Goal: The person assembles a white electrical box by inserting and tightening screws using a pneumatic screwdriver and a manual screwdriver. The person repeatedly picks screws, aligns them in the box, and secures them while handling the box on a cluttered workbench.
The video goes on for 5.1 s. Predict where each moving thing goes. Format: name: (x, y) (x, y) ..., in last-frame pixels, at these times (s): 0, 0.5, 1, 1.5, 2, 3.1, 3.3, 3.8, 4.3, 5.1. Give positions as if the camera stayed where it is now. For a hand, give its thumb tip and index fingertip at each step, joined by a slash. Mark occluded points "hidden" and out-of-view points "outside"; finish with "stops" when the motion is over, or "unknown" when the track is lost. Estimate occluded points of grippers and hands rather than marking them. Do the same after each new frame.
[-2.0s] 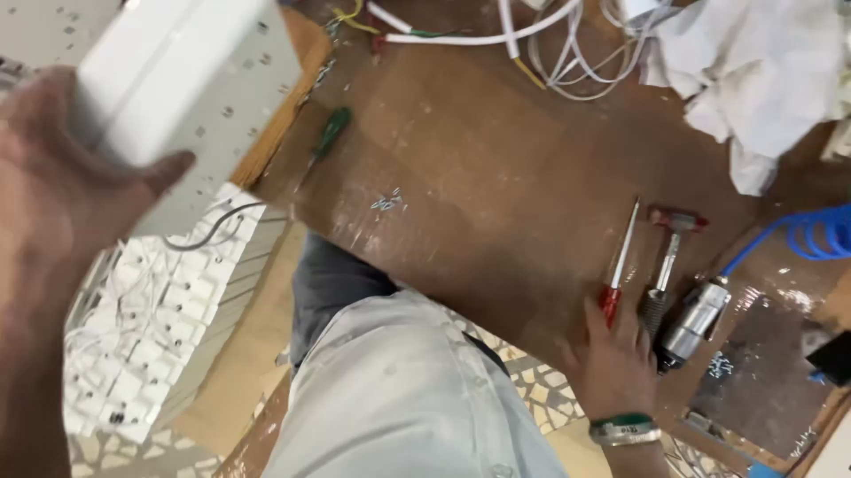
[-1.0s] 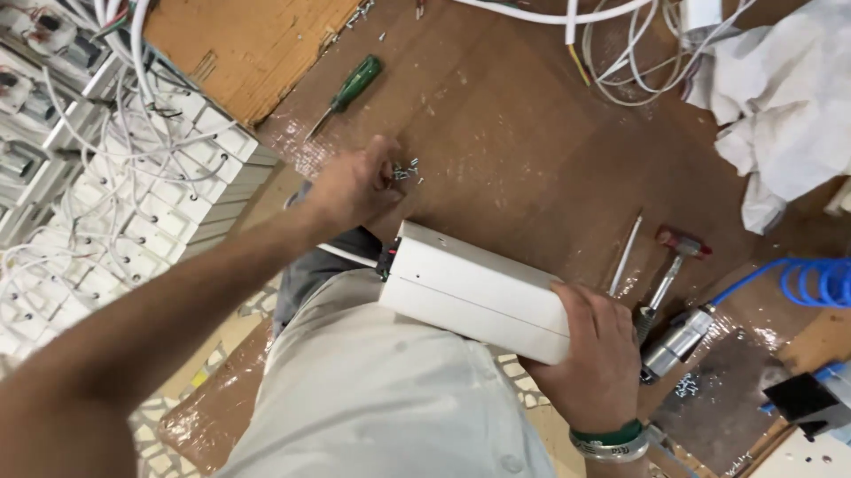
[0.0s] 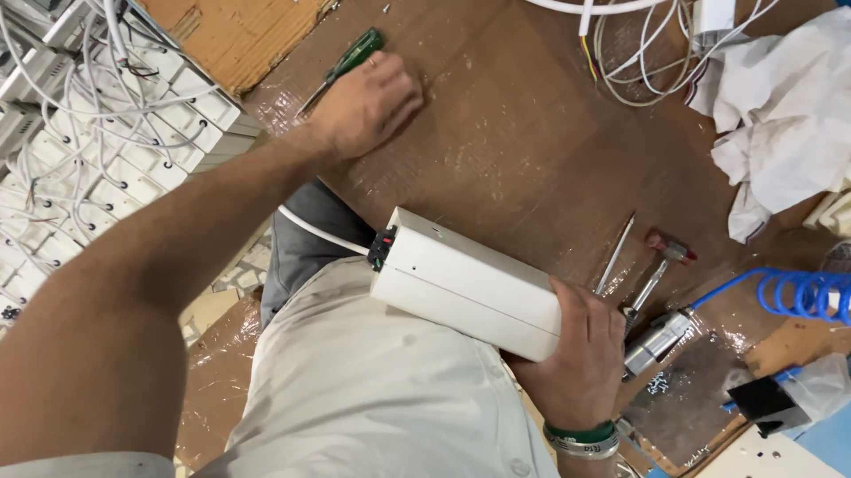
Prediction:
white electrical box with cable: (472, 285) (476, 282) (479, 274) (578, 194) (589, 184) (573, 202) (574, 200) (582, 171) (536, 160) (548, 190)
red-headed mallet: (648, 288) (648, 288) (648, 288) (648, 288) (648, 288) (648, 288) (649, 307) (711, 291) (620, 164) (576, 33)
left hand: (416, 99)/(409, 96) (384, 138)/(385, 99) (417, 124)/(425, 109) (567, 88)/(561, 115) (537, 25)/(565, 68) (549, 88)/(535, 119) (546, 80)/(531, 113) (519, 43)/(548, 62) (464, 36)/(496, 56) (458, 93)/(505, 80)
right hand: (505, 335)/(553, 279) (500, 338)/(556, 273) (505, 314)/(556, 274) (564, 246)/(648, 195) (575, 242)/(686, 200) (672, 282)/(656, 241) (598, 307)/(637, 313) (671, 318)/(709, 311) (623, 224)/(645, 149) (652, 27)/outside

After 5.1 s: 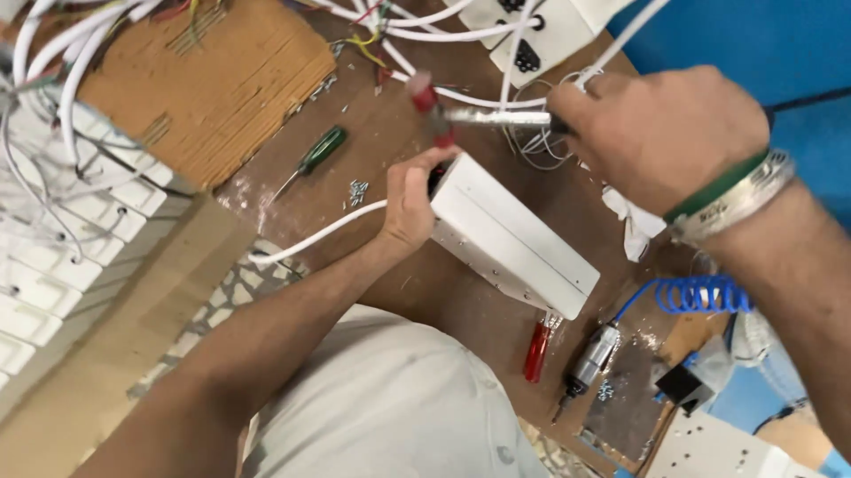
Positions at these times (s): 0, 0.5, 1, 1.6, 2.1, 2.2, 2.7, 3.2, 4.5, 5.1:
white electrical box with cable: (512, 239) (502, 240) (523, 236) (551, 261) (537, 253) (539, 250) (535, 246) (544, 244) (545, 235) (543, 247)
red-headed mallet: (512, 118) (508, 137) (540, 120) (632, 352) (627, 348) (642, 343) (696, 311) (614, 303) (605, 297) (605, 297)
green-handled screwdriver: (311, 159) (311, 159) (311, 159) (311, 159) (311, 159) (311, 159) (311, 159) (311, 159) (346, 95) (681, 247)
left hand: (426, 168)/(460, 154) (425, 170)/(458, 164) (443, 173)/(470, 155) (529, 258)/(531, 204) (551, 308)/(575, 244) (552, 307)/(578, 243) (542, 304)/(574, 241) (547, 301)/(578, 238) (355, 111)/(353, 97) (710, 265)/(677, 273)
right hand: (579, 123)/(588, 102) (564, 144)/(573, 126) (611, 148)/(627, 123) (604, 375)/(611, 390) (618, 369)/(627, 376) (632, 368)/(640, 372) (691, 341)/(717, 336) (597, 352)/(629, 332) (544, 290)/(606, 254) (553, 299)/(612, 276)

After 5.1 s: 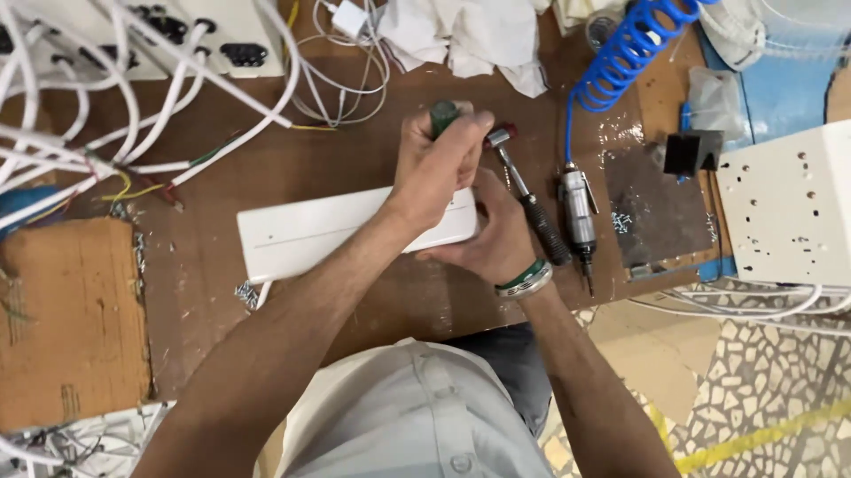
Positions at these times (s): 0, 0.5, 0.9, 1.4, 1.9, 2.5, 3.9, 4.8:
white electrical box with cable: (356, 232) (349, 228) (336, 230) (336, 230) (336, 230) (336, 230) (355, 230) (320, 221)
red-headed mallet: (520, 186) (520, 186) (514, 186) (721, 168) (770, 177) (555, 152) (450, 174) (450, 174)
green-handled screwdriver: (444, 126) (468, 175) (459, 173) (471, 200) (490, 201) (393, 100) (123, 204) (208, 189)
red-handled screwdriver: (497, 245) (497, 245) (497, 245) (497, 245) (497, 245) (497, 245) (497, 245) (501, 221)
left hand: (483, 116)/(463, 154) (517, 160)/(473, 195) (497, 167)/(463, 202) (485, 205)/(475, 210) (500, 210)/(491, 212) (407, 105)/(421, 123) (100, 178)/(171, 231) (222, 180)/(217, 234)
right hand: (418, 257)/(453, 185) (433, 255)/(462, 186) (517, 208)/(531, 195) (689, 296)/(660, 269) (743, 285)/(687, 269) (481, 210)/(481, 190) (265, 279)/(257, 215) (481, 229)/(493, 216)

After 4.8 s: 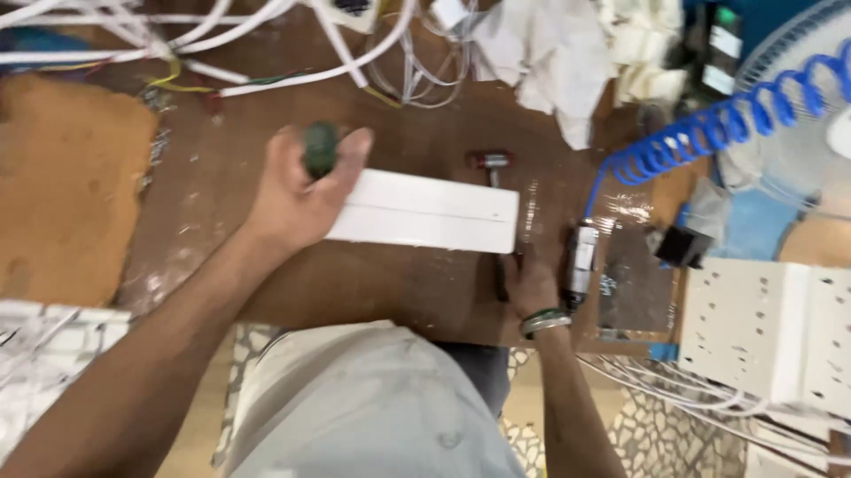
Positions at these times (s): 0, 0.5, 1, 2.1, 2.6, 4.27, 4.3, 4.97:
white electrical box with cable: (415, 211) (415, 211) (415, 211) (415, 211) (415, 211) (431, 200) (427, 200) (449, 196)
red-headed mallet: (496, 193) (496, 193) (611, 152) (540, 169) (559, 188) (597, 225) stops
green-handled screwdriver: (320, 153) (310, 161) (338, 181) (334, 196) (333, 164) (461, 274) (456, 281) (352, 321)
red-handled screwdriver: (524, 253) (523, 242) (567, 236) stops
left hand: (351, 152)/(324, 203) (352, 141)/(339, 201) (376, 170)/(351, 204) (369, 192)/(346, 208) (375, 152)/(344, 197) (471, 295)/(463, 265) (463, 296)/(457, 272) (373, 330)/(360, 321)
right hand: (502, 254)/(515, 245) (521, 228)/(531, 218) (583, 199)/(587, 185) (553, 233)/(558, 219) (552, 228)/(572, 225) (487, 241)/(504, 168) (490, 243)/(504, 170) unknown

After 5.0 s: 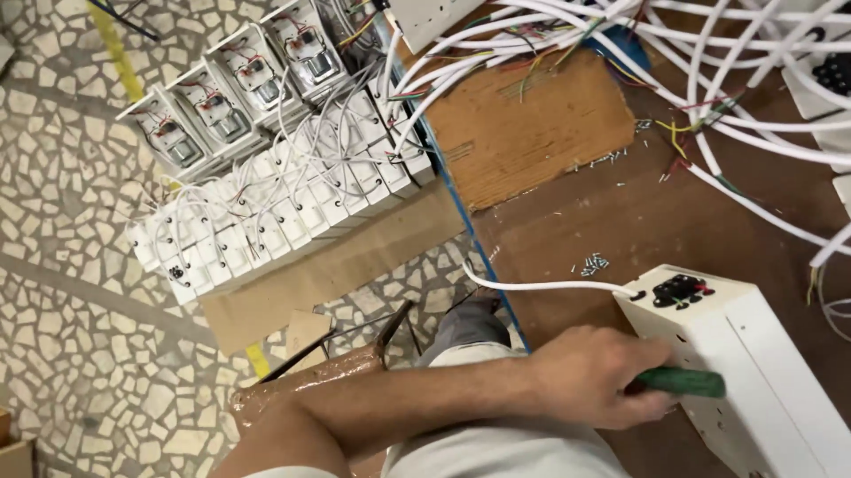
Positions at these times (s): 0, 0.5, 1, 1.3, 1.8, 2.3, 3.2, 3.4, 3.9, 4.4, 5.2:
white electrical box with cable: (724, 384) (713, 392) (696, 394) (738, 404) (730, 395) (706, 386) (750, 420) (751, 385) stops
green-handled screwdriver: (669, 381) (550, 190) (555, 135) stops
left hand: (656, 400)/(649, 383) (534, 213)/(548, 182) (640, 213)/(641, 171) (758, 292)/(759, 313) (790, 291)/(762, 310) (660, 220)/(654, 220) (813, 435)/outside (754, 340)/(755, 320) (621, 273)/(621, 261) (594, 264)/(619, 261) (582, 218)/(595, 215)

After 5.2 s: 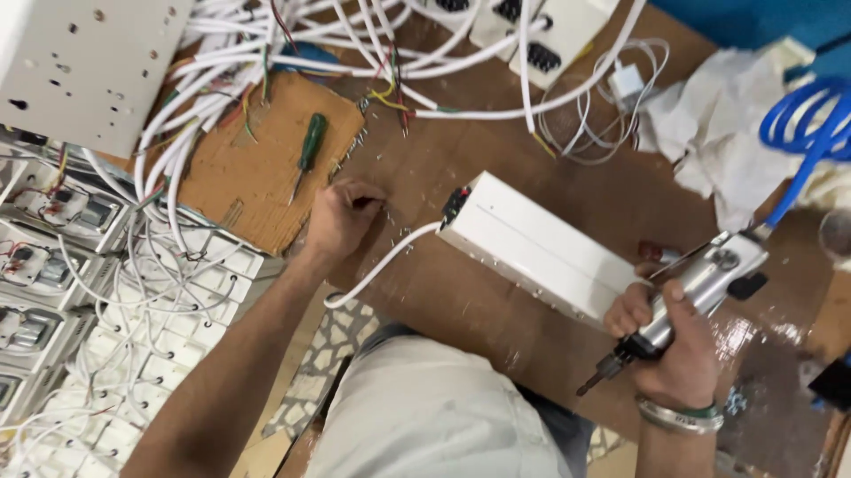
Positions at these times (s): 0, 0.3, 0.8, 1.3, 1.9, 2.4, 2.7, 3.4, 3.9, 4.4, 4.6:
silver pneumatic screwdriver: (691, 295) (693, 308) (708, 308) outside outside outside outside outside outside (793, 305) (795, 320)
small metal screw: hidden (379, 191) hidden hidden (622, 357) (621, 348) (633, 354) (642, 349) hidden hidden hidden
left hand: (374, 209)/(381, 200) (363, 190)/(370, 178) (389, 200)/(399, 184) (565, 343)/(580, 331) (612, 338)/(611, 343) (620, 335)/(617, 343) (625, 345)/(620, 348) (627, 350)/(640, 343) (626, 314)/(611, 313) (571, 324)/(582, 266) (567, 324)/(576, 271)
right hand: (669, 290)/(649, 275) (671, 299)/(653, 284) (682, 310)/(668, 283) outside outside outside outside outside (718, 315)/(735, 294) (700, 299)/(703, 271) (727, 314)/(719, 297)

